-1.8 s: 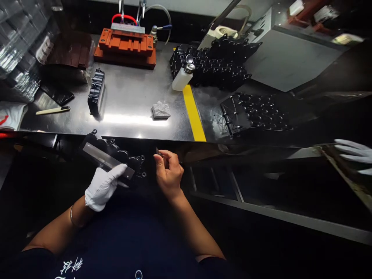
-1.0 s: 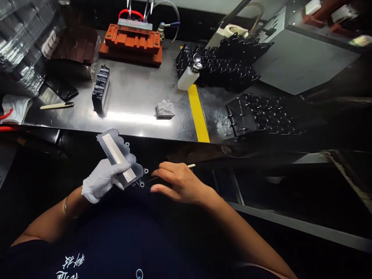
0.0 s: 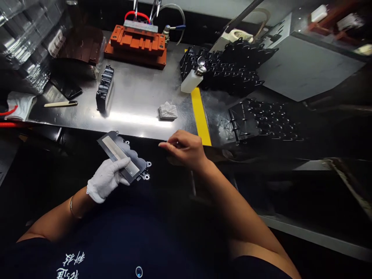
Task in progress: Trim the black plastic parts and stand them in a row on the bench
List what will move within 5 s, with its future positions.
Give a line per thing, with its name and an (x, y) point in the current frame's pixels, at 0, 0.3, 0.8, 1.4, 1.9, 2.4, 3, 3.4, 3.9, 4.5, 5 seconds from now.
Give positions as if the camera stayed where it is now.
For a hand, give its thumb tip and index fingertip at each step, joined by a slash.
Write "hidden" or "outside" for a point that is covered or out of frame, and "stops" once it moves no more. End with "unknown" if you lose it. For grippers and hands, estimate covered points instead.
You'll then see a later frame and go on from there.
black plastic housing: (123, 157) (107, 146) (103, 143) (104, 140) (117, 147) (126, 153) (132, 163) (133, 162) (130, 191) (131, 190) (133, 184)
slim trimming knife: (185, 149) (176, 121) (168, 105) hidden hidden (166, 172) (166, 177) hidden hidden hidden hidden
folded grey wiping cloth: (167, 112) (167, 112) (156, 95) (128, 146) (161, 116) stops
left hand: (131, 158)/(136, 157) (121, 148)/(127, 149) (114, 144)/(122, 146) (118, 142)/(125, 153) (124, 146)/(131, 152) (124, 149)/(133, 150) (126, 159)/(137, 169) (128, 161)/(125, 164) (132, 174)/(132, 179) (133, 174)/(133, 180) (132, 170)/(123, 180)
right hand: (159, 142)/(167, 143) (163, 115)/(165, 109) (156, 100)/(158, 89) (137, 151)/(132, 143) (158, 126)/(160, 116) (148, 174)/(142, 168) (143, 171)/(141, 167) (146, 157)/(142, 154) (150, 181)/(138, 171) (148, 183)/(137, 175) (152, 170)/(148, 179)

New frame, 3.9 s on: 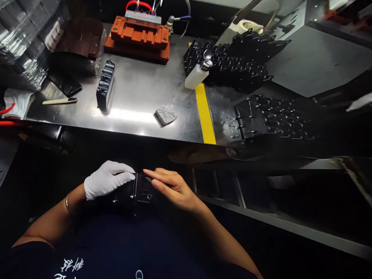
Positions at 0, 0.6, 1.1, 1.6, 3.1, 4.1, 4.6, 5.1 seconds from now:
black plastic housing: (133, 192) (134, 192) (136, 186) (136, 187) (136, 188) (131, 174) (131, 174) (139, 170)
slim trimming knife: hidden hidden hidden hidden (160, 184) (176, 168) (171, 172) (166, 172)
left hand: (135, 175)/(135, 180) (136, 176)/(136, 181) (135, 171)/(125, 181) (135, 170)/(125, 180) (138, 171)/(127, 179) (135, 149)/(136, 161) (134, 149)/(134, 162) (134, 152)/(129, 164)
right hand: (154, 182)/(141, 172) (152, 184)/(140, 176) (156, 171)/(152, 180) (151, 173)/(148, 181) (152, 206)/(156, 192) (161, 162)/(157, 166) (155, 164)/(152, 169) (157, 171)/(162, 186)

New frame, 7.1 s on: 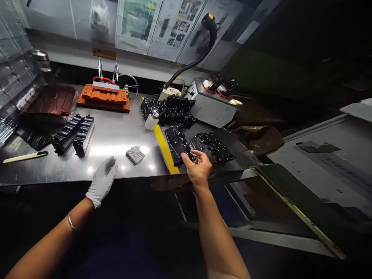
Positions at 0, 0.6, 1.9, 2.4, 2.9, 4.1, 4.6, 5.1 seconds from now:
black plastic housing: (178, 145) (108, 186) (112, 184) (109, 188) (110, 181) (115, 188) stops
slim trimming knife: (195, 158) (152, 160) (140, 174) (133, 171) (151, 154) (143, 176) stops
folded grey wiping cloth: (135, 155) (133, 152) (122, 170) (112, 168) (135, 152) stops
left hand: (118, 164)/(114, 155) (99, 178)/(118, 180) (103, 177)/(120, 182) (100, 173)/(118, 178) (98, 176)/(110, 174) (111, 188)/(107, 176) stops
right hand: (182, 152)/(186, 149) (130, 157)/(136, 147) (123, 174)/(121, 163) (110, 177)/(107, 164) (143, 149)/(142, 146) (126, 174)/(129, 178) stops

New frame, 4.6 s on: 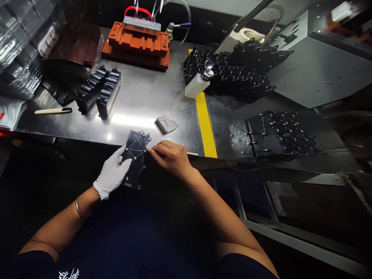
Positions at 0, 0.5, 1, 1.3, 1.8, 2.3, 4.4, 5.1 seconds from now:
black plastic housing: (135, 159) (135, 158) (135, 158) (143, 177) (125, 165) hidden (98, 157) (98, 161)
slim trimming knife: (173, 152) (173, 155) (172, 164) (174, 167) (155, 192) (156, 182) (158, 189) (154, 190)
left hand: (132, 158)/(128, 144) (132, 158)/(127, 144) (132, 159)/(127, 145) (128, 184)/(137, 166) (120, 180)/(122, 177) unknown
right hand: (150, 148)/(153, 153) (153, 148)/(154, 154) (150, 155)/(150, 159) (150, 165)/(153, 163) (155, 172)/(150, 169) (151, 183)/(149, 172) (151, 187)/(148, 181) (149, 186)/(144, 181)

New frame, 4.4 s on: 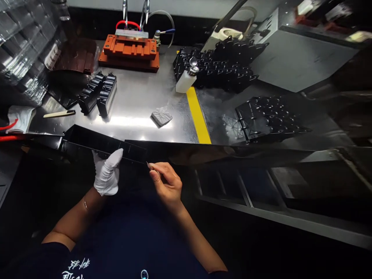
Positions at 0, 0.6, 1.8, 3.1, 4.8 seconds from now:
black plastic housing: (103, 145) (104, 147) (131, 177) (132, 180) (141, 185)
slim trimming knife: (158, 172) (154, 172) (170, 154) (173, 165) (169, 182)
left hand: (120, 147)/(105, 133) (127, 154)/(114, 138) (134, 176)/(141, 165) (137, 174)/(140, 167) (131, 185)/(135, 176)
right hand: (151, 171)/(148, 166) (149, 169)/(145, 165) (163, 152)/(159, 150) (155, 160)/(152, 161) (159, 183)/(169, 192)

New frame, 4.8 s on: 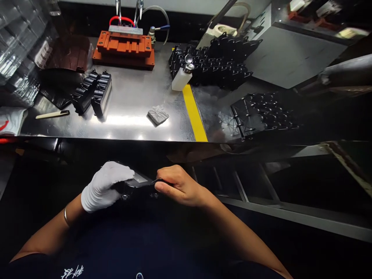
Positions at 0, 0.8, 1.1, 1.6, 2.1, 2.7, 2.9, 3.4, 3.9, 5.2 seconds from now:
black plastic housing: (137, 186) (129, 179) (132, 176) (131, 183) (131, 177) (118, 162) (121, 167) (123, 169) (123, 172) (129, 175)
slim trimming knife: (166, 182) (176, 168) (169, 173) (165, 178) (163, 186) (154, 169) (151, 165) (156, 167) (153, 175) (171, 170)
left hand: (127, 186)/(131, 177) (122, 183)/(124, 167) (127, 185)/(128, 166) (130, 183)/(135, 171) (127, 180)/(130, 165) (119, 162)/(122, 158) (120, 164)/(125, 161) (120, 168)/(124, 165) (124, 182)/(129, 168) (124, 173)/(126, 181)
right hand: (155, 183)/(165, 192) (148, 190)/(166, 178) (147, 196)/(160, 178) (145, 200)/(157, 180) (152, 202)/(164, 189) (138, 169)/(139, 176) (150, 161)/(142, 162) (150, 164)/(148, 166) (150, 173)/(144, 179) (153, 178)/(152, 159)

